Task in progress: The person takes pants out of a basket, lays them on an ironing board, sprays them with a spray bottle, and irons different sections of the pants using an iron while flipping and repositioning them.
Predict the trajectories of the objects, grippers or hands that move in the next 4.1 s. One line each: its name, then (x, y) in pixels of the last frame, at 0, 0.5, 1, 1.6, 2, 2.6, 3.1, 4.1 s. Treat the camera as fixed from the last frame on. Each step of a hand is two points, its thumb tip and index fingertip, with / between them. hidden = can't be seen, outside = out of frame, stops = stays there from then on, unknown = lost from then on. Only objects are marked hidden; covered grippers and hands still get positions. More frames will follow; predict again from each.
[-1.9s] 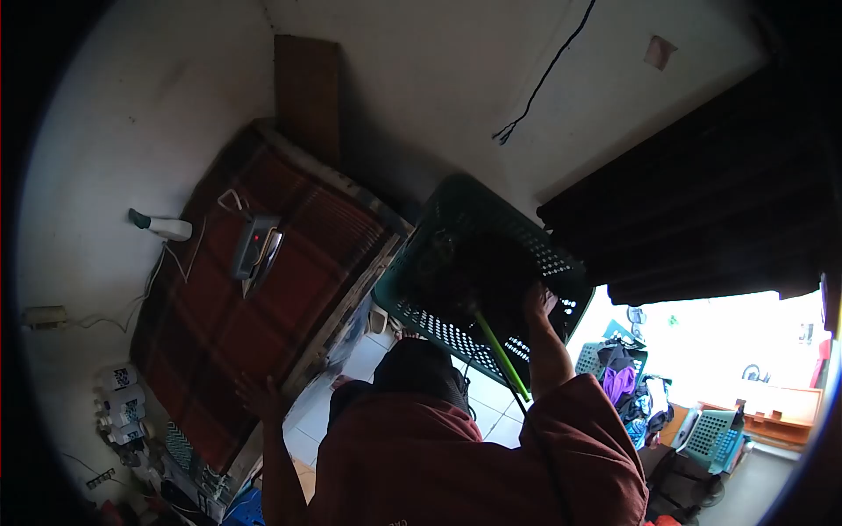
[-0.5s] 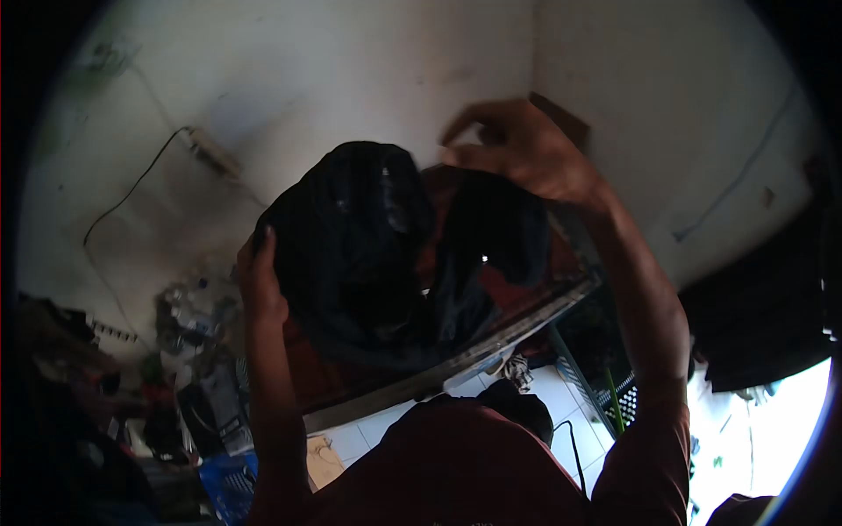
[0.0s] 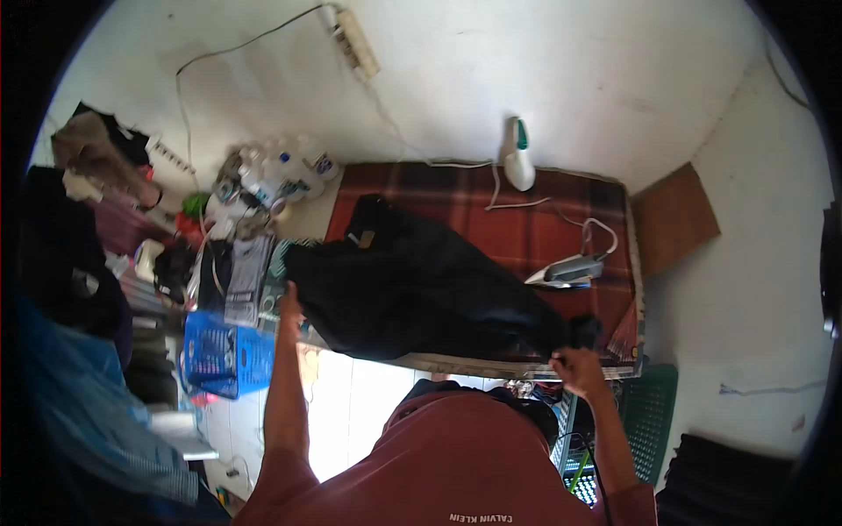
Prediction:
black pants: (421, 289) (419, 292) (432, 290) (334, 117) (400, 293) (402, 317) (396, 273) (414, 305)
left hand: (288, 276)/(301, 287) (358, 266)/(345, 255) (382, 228)/(369, 225) (142, 108)/(156, 93) (241, 293)/(243, 291) (264, 304)/(268, 308) (205, 226)/(219, 220) (440, 246)/(455, 231)
right hand: (555, 359)/(561, 350) (592, 335)/(606, 329) (608, 350)/(616, 347) (694, 252)/(694, 233) (613, 346)/(614, 335) (579, 361)/(594, 359) (649, 273)/(640, 268) (589, 329)/(599, 324)

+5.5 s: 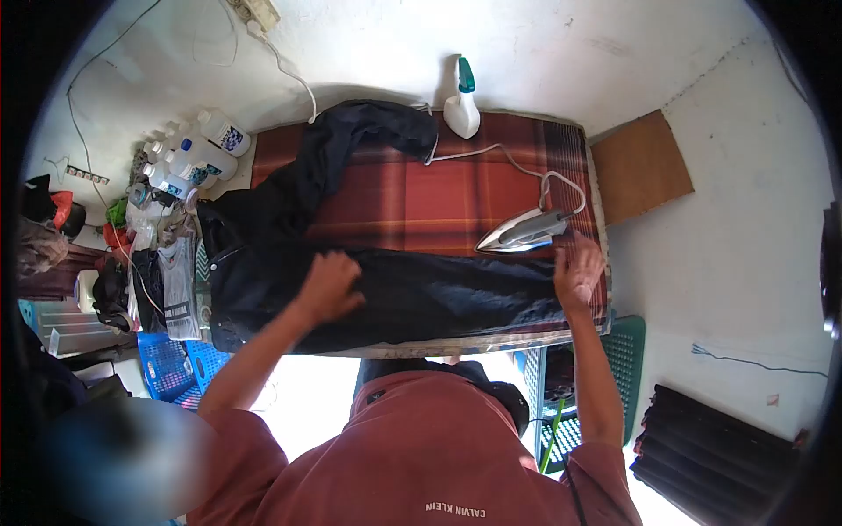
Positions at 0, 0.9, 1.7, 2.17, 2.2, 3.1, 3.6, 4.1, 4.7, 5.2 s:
black pants: (362, 287) (331, 282) (316, 238) (343, 265) (346, 268) (348, 280) (376, 282) (370, 278) (332, 277) (332, 277)
gray and silver iron: (526, 231) (542, 175) (542, 179) (542, 179) (542, 179) (542, 179) (542, 179) (542, 179) (533, 179) (450, 290)
left hand: (355, 299)/(354, 268) (265, 342)/(254, 340) (120, 226)/(126, 219) (188, 303)/(188, 302) (200, 312)/(199, 312) (299, 240)/(303, 233) (360, 264)/(363, 243) (456, 315)/(464, 281) (438, 318)/(426, 288) (372, 271)/(367, 244)
right hand: (558, 248)/(573, 233) (535, 205)/(542, 188) (626, 203)/(624, 192) (596, 255)/(597, 243) (585, 268)/(586, 255) (569, 247)/(574, 243) (569, 265)/(579, 270) (555, 276)/(564, 261) (521, 168)/(537, 157) (438, 295)/(451, 276)

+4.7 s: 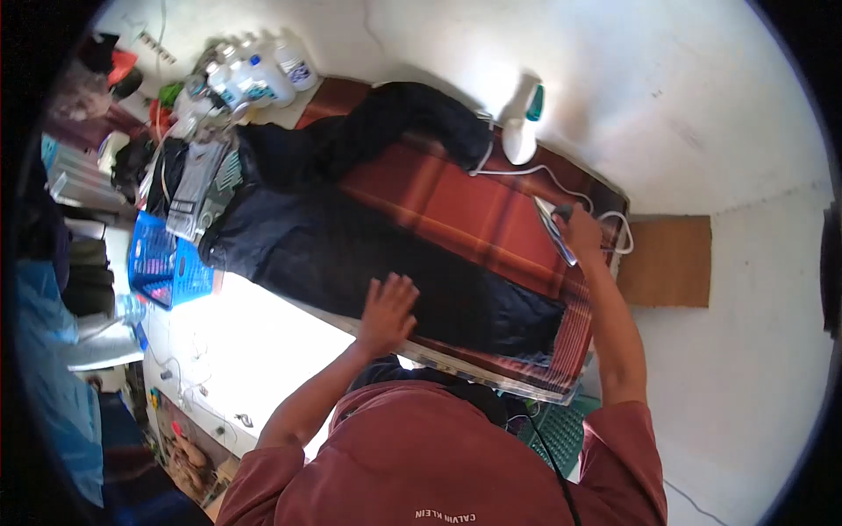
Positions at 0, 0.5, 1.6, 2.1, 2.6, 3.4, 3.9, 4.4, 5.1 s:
black pants: (349, 250) (349, 250) (349, 250) (349, 250) (349, 250) (349, 250) (313, 233) (300, 214) (308, 209)
gray and silver iron: (560, 229) (436, 298) (517, 305) (506, 327) (504, 299) (462, 309) (364, 249) (338, 244) (292, 244)
left hand: (413, 319)/(414, 287) (372, 249)/(378, 222) (415, 277)/(419, 242) (416, 277)/(419, 240) (416, 278)/(421, 242) (397, 275)/(398, 243) (250, 196)/(235, 189) (239, 187)/(224, 184) (228, 192)/(218, 194)
right hand: (554, 214)/(573, 210) (422, 298)/(442, 286) (501, 305)/(518, 295) (501, 325)/(520, 317) (493, 310)/(511, 299) (451, 310)/(469, 297) (352, 244)/(368, 236) (327, 240)/(337, 230) (277, 244)/(286, 236)

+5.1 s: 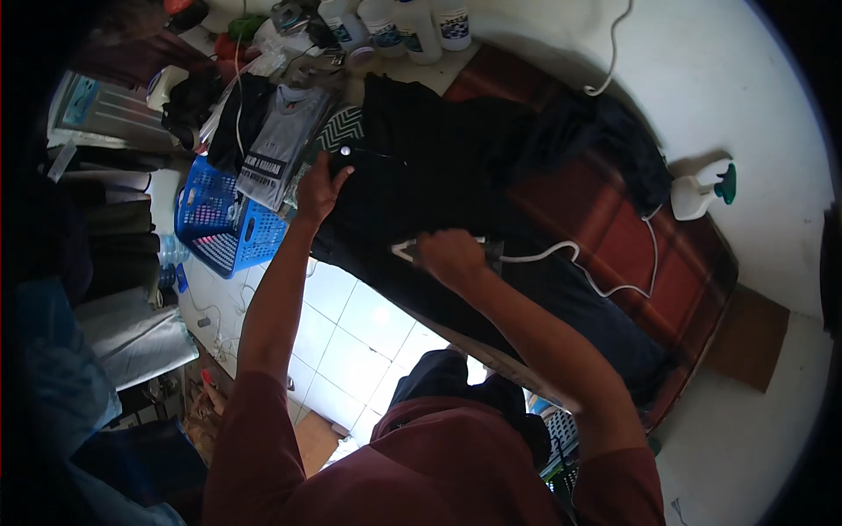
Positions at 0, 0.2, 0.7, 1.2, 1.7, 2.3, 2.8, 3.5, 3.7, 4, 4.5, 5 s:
black pants: (460, 210) (458, 216) (458, 233) (483, 262) (483, 262) (483, 262) (483, 262) (483, 262) (483, 262) (483, 262) (467, 244) (461, 247)
gray and silver iron: (438, 252) (434, 254) (452, 310) (552, 314) (526, 337) (544, 359) (655, 382) (622, 351) (594, 351) (569, 329) (565, 260) (534, 329)
left hand: (348, 163)/(328, 162) (324, 202)/(309, 206) (310, 198)/(303, 198) (418, 253)/(404, 227) (413, 264)/(392, 235) (385, 263)/(365, 240) (542, 308)/(541, 272) (534, 301)/(535, 269) (513, 304)/(511, 270) (501, 253)/(513, 229) (489, 182)/(497, 175) (487, 180)/(497, 174)
right hand: (422, 253)/(434, 244) (412, 262)/(425, 250) (442, 319)/(445, 311) (539, 310)/(553, 298) (515, 321)/(524, 309) (524, 349)/(531, 333) (639, 372)/(653, 362) (592, 335)/(608, 326) (570, 328)/(587, 318) (545, 309)/(562, 299) (534, 249)/(549, 246) (520, 330)/(520, 320)

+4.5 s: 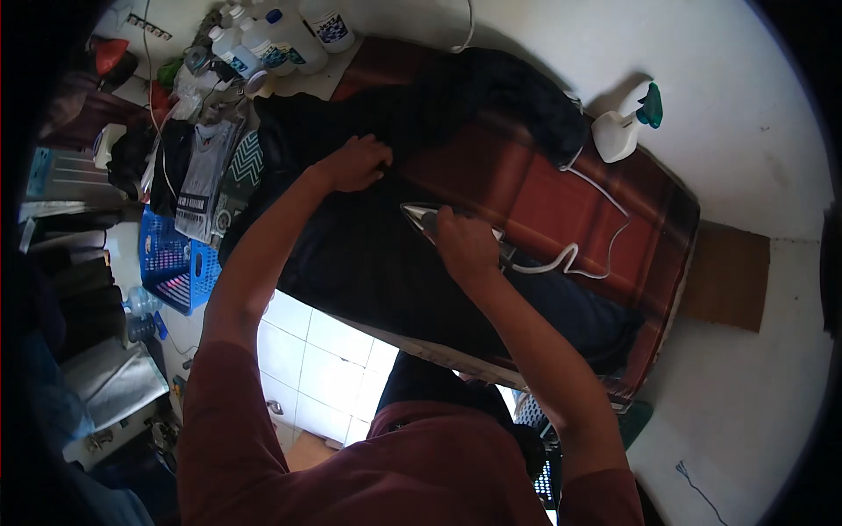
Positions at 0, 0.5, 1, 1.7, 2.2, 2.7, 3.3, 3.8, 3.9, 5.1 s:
gray and silver iron: (447, 230) (440, 312) (565, 346) (606, 309) (632, 260) (659, 250) stops
white spray bottle with green nozzle: (621, 130) (621, 130) (621, 130) (621, 130) (621, 130) (622, 131) (427, 263) (506, 314) (531, 330) (626, 125)
left hand: (379, 171)/(386, 161) (377, 169)/(386, 160) (479, 283)/(478, 247) (481, 285)/(479, 245) unknown
right hand: (431, 227)/(448, 220) (435, 314)/(435, 304) (567, 353)/(578, 340) (600, 315)/(617, 308) (628, 259)/(645, 244) (638, 113)/(652, 102) (355, 206)/(375, 219) (441, 279)/(464, 284) (475, 292)/(494, 299) (646, 92)/(643, 106)

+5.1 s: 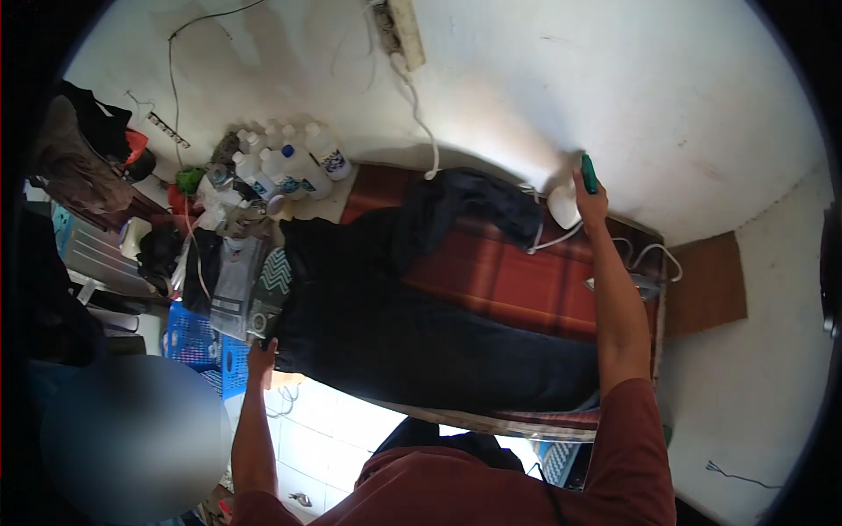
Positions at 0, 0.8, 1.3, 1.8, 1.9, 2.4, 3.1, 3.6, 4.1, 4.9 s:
black pants: (395, 329) (401, 333) (399, 352) (460, 428) (461, 424) outside (400, 484) (428, 299) (428, 308) (425, 308)
left hand: (275, 335)/(262, 338) (257, 358)/(258, 340) (169, 363)/(166, 339) (183, 454)/(163, 416) (170, 474)/(142, 438) unknown
right hand: (576, 165)/(580, 176) (603, 392)/(624, 390) (666, 391)/(666, 391) (711, 399)/(708, 385) (699, 410)/(700, 391) (697, 436)/(692, 426) (712, 433)/(707, 426) (658, 351)/(648, 354) (643, 372)/(640, 375) (647, 377)/(649, 372)

